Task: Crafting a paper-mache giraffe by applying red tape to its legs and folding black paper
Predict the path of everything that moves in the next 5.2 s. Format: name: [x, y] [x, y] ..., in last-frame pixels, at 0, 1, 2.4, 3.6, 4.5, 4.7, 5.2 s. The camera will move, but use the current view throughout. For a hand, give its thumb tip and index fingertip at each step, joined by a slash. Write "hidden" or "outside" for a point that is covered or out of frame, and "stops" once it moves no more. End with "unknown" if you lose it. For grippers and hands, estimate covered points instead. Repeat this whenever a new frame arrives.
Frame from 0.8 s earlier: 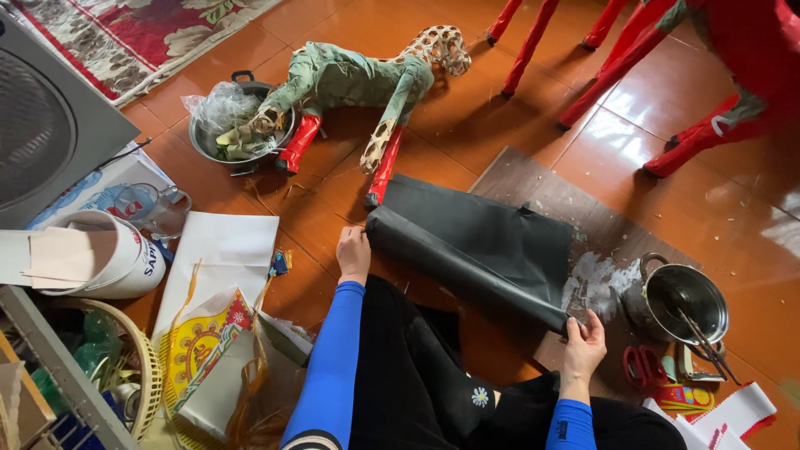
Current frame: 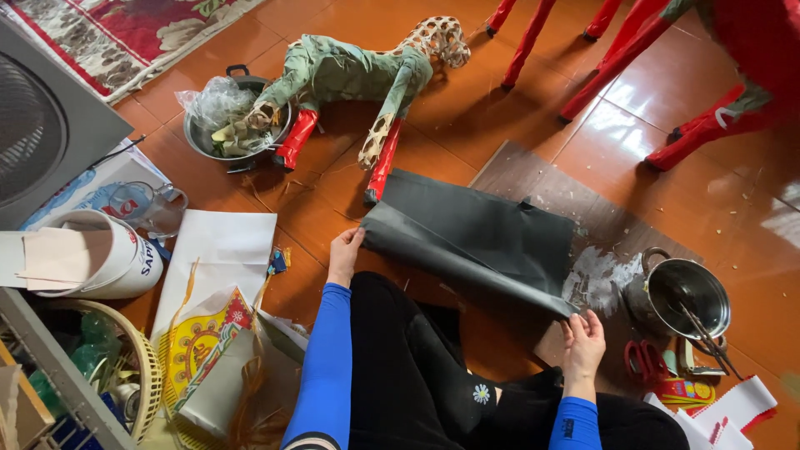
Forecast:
black paper sheet: [472, 244] [472, 248] [467, 259] [462, 268] [459, 260] [457, 262] [453, 270]
left hand: [360, 231]/[364, 228] [365, 223]/[362, 234] [359, 279]/[354, 286] [357, 302]/[347, 295] [476, 308]/[478, 283] [474, 311]/[479, 285] [471, 314]/[474, 292]
right hand: [578, 315]/[588, 307] [599, 292]/[601, 300] [549, 348]/[556, 355] [527, 362]/[541, 360] [530, 358]/[538, 350] [528, 354]/[539, 345] [553, 310]/[561, 309]

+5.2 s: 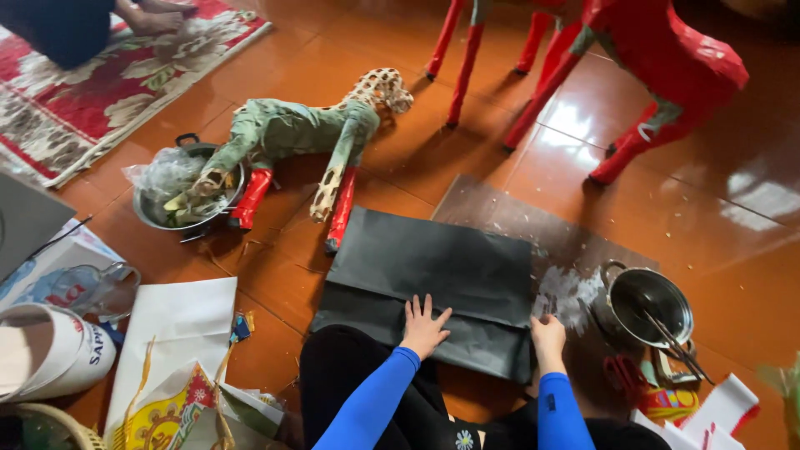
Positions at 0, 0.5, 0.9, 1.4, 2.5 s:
black paper sheet: [428, 290] [426, 287] [428, 286] [448, 282] [490, 326]
left hand: [450, 333]/[451, 310] [451, 331]/[449, 308] [453, 330]/[451, 307] [450, 315]/[442, 296] [389, 275]/[380, 277]
right hand: [532, 316]/[540, 314] [526, 304]/[535, 301] [526, 295]/[538, 295] [550, 278]/[554, 279] [596, 341]/[593, 344]

